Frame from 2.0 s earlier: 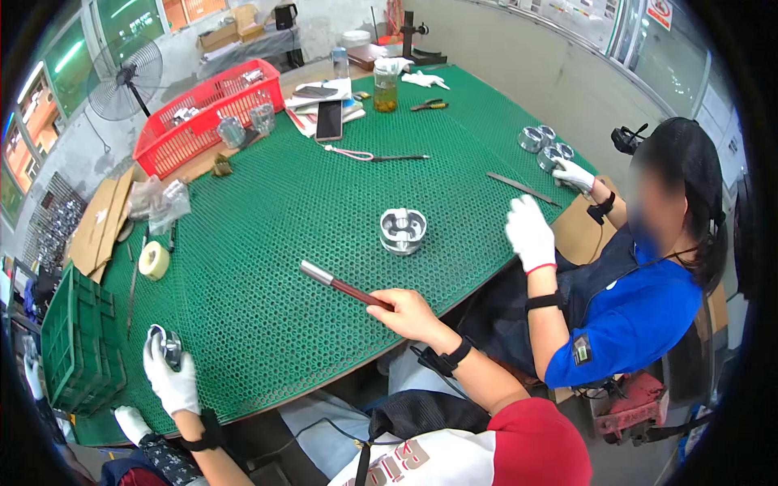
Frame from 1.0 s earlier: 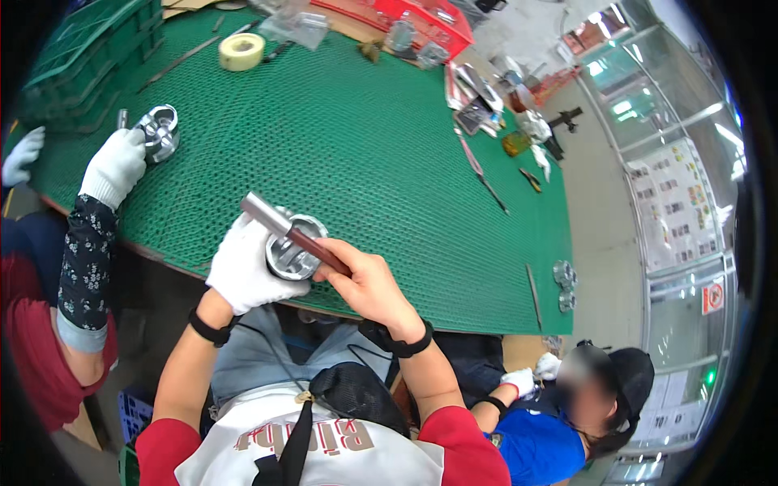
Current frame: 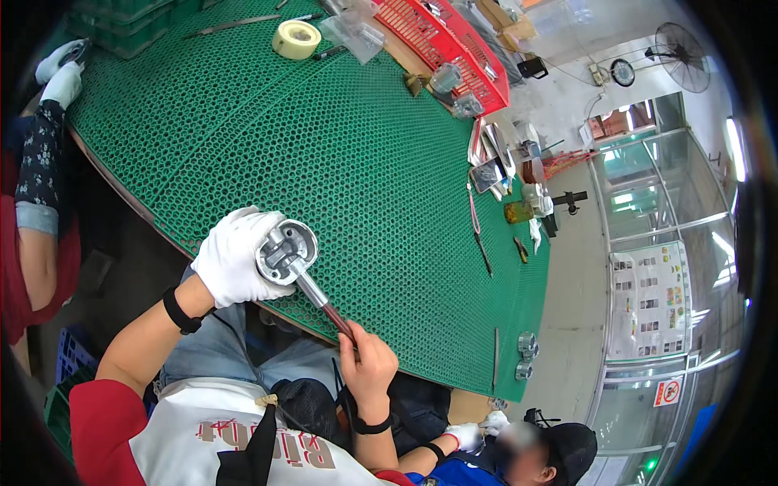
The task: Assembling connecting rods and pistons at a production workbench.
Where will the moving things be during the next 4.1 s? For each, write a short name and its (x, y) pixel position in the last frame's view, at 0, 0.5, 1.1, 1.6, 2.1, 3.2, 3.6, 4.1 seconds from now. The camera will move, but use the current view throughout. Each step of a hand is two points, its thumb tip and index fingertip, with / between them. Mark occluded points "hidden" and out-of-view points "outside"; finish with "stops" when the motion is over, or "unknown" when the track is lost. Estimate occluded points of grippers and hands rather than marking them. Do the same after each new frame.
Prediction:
metal-tipped rod tool with dark red handle: (326, 306) (326, 292) (318, 292) (306, 276) (381, 264) (379, 262) (348, 92) (313, 48)
silver piston: (286, 252) (283, 244) (282, 246) (287, 243) (282, 239) (188, 110) stops
left hand: (284, 286)/(283, 216) (280, 281)/(278, 212) (280, 276)/(276, 209) (280, 275)/(282, 203) (272, 273)/(283, 222) (261, 236)/(270, 213) (269, 249)/(272, 223) (275, 244)/(274, 221)
right hand: (341, 334)/(351, 323) (347, 318)/(354, 308) (333, 319)/(341, 309) (319, 308)/(330, 298) (369, 297)/(371, 288) (366, 299)/(367, 285) (358, 148)/(366, 122) (327, 77)/(327, 77)

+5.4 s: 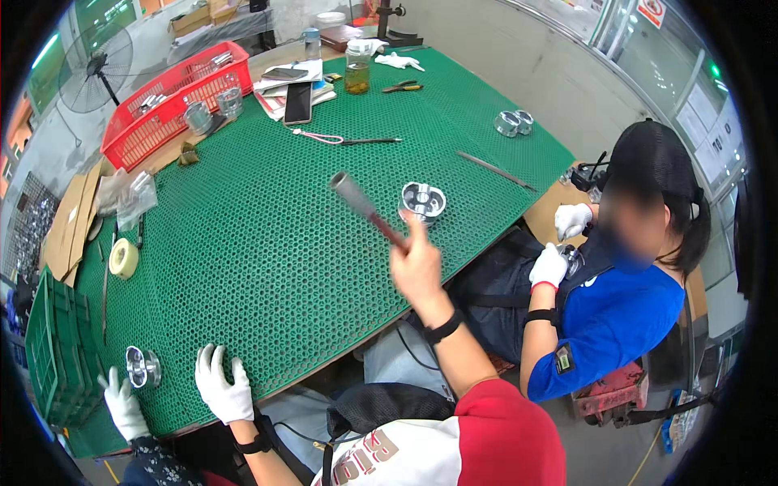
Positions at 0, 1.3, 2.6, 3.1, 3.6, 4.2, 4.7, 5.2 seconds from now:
metal-tipped rod tool with dark red handle: (370, 214) (329, 340) (297, 333) (294, 333) (284, 337) (326, 323) (322, 256) (304, 264)
silver piston: (422, 204) (266, 341) (236, 352) (226, 355) (227, 354) (223, 357) (163, 358) (127, 359)
left hand: (233, 364)/(218, 352) (268, 370)/(217, 344) (257, 369)/(205, 345) (228, 358)/(195, 340) (266, 362)/(203, 341) (260, 360)/(201, 342) (184, 368)/(170, 376) (223, 370)/(202, 352)
right hand: (391, 244)/(403, 216) (360, 344)/(369, 336) (327, 328)/(330, 318) (326, 331)/(329, 319) (316, 336)/(313, 326) (360, 327)/(361, 317) (347, 286)/(353, 283) (330, 297)/(341, 286)

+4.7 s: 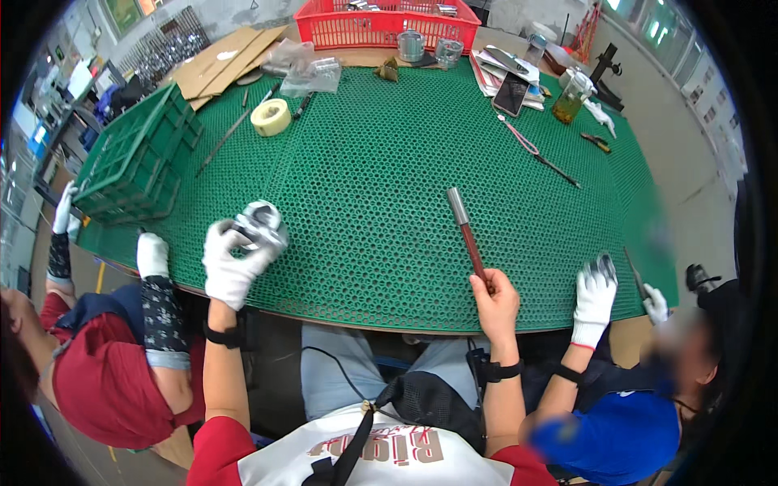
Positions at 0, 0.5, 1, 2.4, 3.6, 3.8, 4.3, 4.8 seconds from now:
metal-tipped rod tool with dark red handle: (468, 237) (452, 234) (521, 193) (410, 304) (489, 252) (476, 246) (475, 248) (470, 242)
silver piston: (260, 230) (215, 206) (215, 206) hidden hidden hidden hidden hidden
silver piston: hidden (534, 226) (536, 224) (343, 276) (317, 261) (216, 214) (213, 207) (213, 207)
left hand: (269, 250)/(249, 248) (309, 276)/(303, 248) (347, 286)/(343, 264) (359, 301)/(331, 252) (321, 285)/(304, 270) (225, 229)/(209, 223) (326, 273)/(325, 243) (324, 274)/(329, 249)
right hand: (472, 277)/(476, 278) (454, 277)/(468, 274) (515, 233)/(520, 220) (435, 323)/(442, 313) (471, 275)/(474, 275) (460, 279)/(462, 277) (459, 282)/(463, 279) (451, 278)/(456, 277)

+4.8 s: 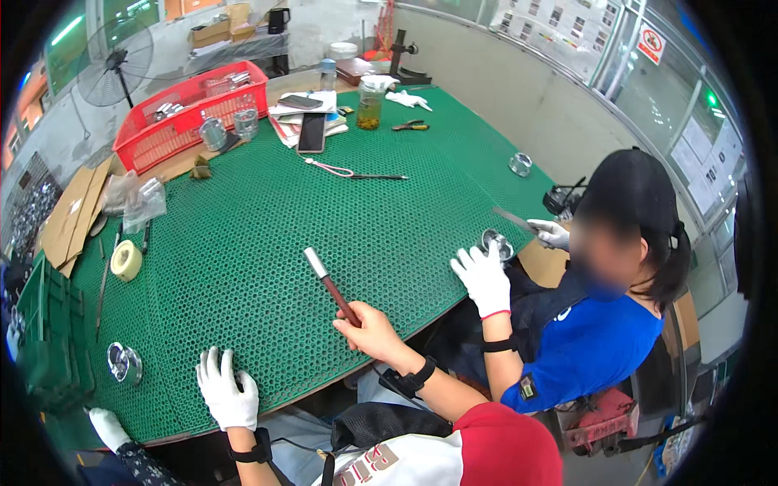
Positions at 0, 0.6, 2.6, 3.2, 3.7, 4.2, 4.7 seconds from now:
metal-tipped rod tool with dark red handle: (331, 286) (347, 287) (338, 242) (334, 246) (345, 280) (346, 285) (352, 272)
left hand: (236, 376)/(226, 353) (248, 373)/(236, 352) (238, 479)/(223, 462) outside/(253, 485) (247, 427)/(231, 429) (248, 377)/(241, 371) (246, 366)/(243, 364)
right hand: (332, 324)/(338, 319) (348, 322)/(352, 314) (351, 317)/(355, 307) (353, 321)/(355, 309) (353, 315)/(356, 304) (348, 322)/(351, 312) (371, 298)/(375, 279)

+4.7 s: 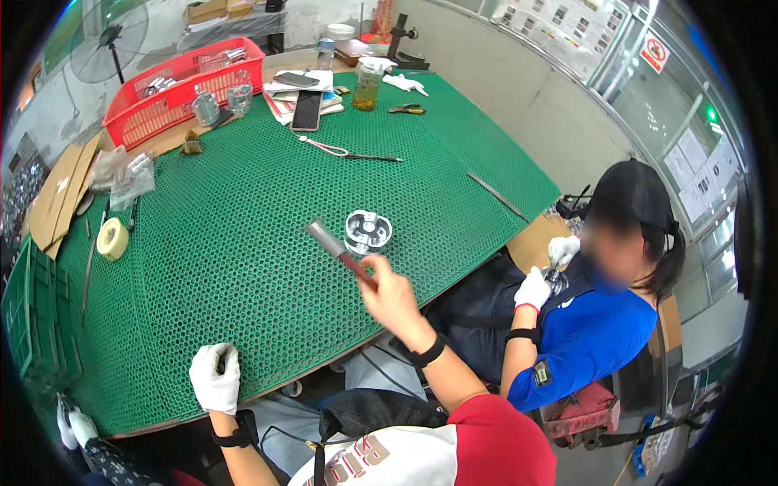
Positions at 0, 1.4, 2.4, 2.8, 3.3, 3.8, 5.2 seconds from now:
metal-tipped rod tool with dark red handle: (342, 254) (318, 341) (295, 346) (264, 344) (316, 304) (318, 275) (322, 280)
silver piston: (367, 233) (263, 339) (239, 348) (239, 344) (233, 346) (235, 341) hidden
left hand: (230, 351)/(227, 349) (275, 365)/(230, 335) (260, 361)/(214, 337) (263, 356)/(211, 332) (252, 357)/(218, 337) (252, 355)/(229, 349) (243, 375)/(231, 360)
right hand: (361, 281)/(365, 262) (348, 347)/(341, 335) (325, 349)/(324, 337) (272, 354)/(273, 343) (337, 327)/(335, 311) (327, 300)/(324, 291) (339, 303)/(337, 290)

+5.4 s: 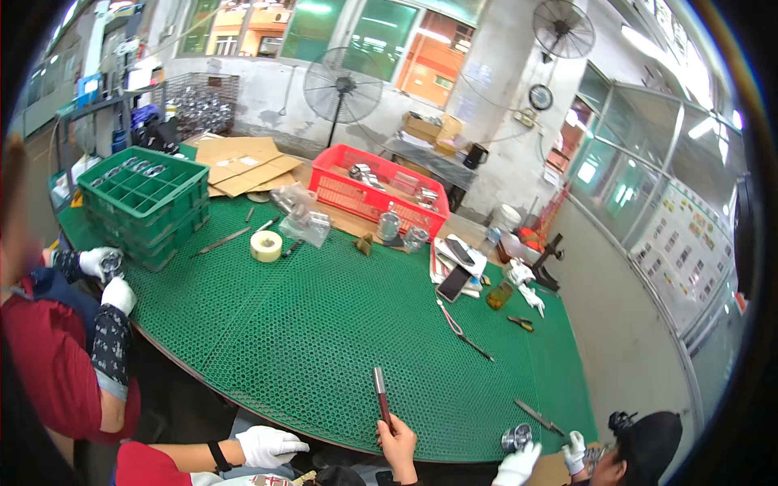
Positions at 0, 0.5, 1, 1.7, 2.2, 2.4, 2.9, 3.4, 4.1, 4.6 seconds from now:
metal-tipped rod tool with dark red handle: (383, 400) (376, 398) (380, 394) (420, 371) (333, 404) (333, 417) (377, 419) (343, 423) (331, 415) (326, 410)
silver piston: (517, 439) (517, 439) (517, 439) (414, 391) (324, 402) (321, 409) (305, 393) stops
left hand: (294, 457)/(308, 450) (305, 471)/(317, 470) (305, 470)/(311, 469) (295, 406)/(299, 396) (320, 396)/(324, 385) (321, 394)/(324, 388) (302, 381)/(303, 370) (313, 415)/(300, 373) (311, 412)/(298, 371) (307, 416)/(295, 369)
right hand: (380, 422)/(382, 414) (373, 420)/(380, 410) (379, 417)/(381, 412) (412, 398)/(413, 388) (337, 423)/(339, 406) (331, 433)/(331, 412) (376, 436)/(381, 424) (354, 440)/(361, 431) (339, 426)/(345, 419) (332, 423)/(339, 418)

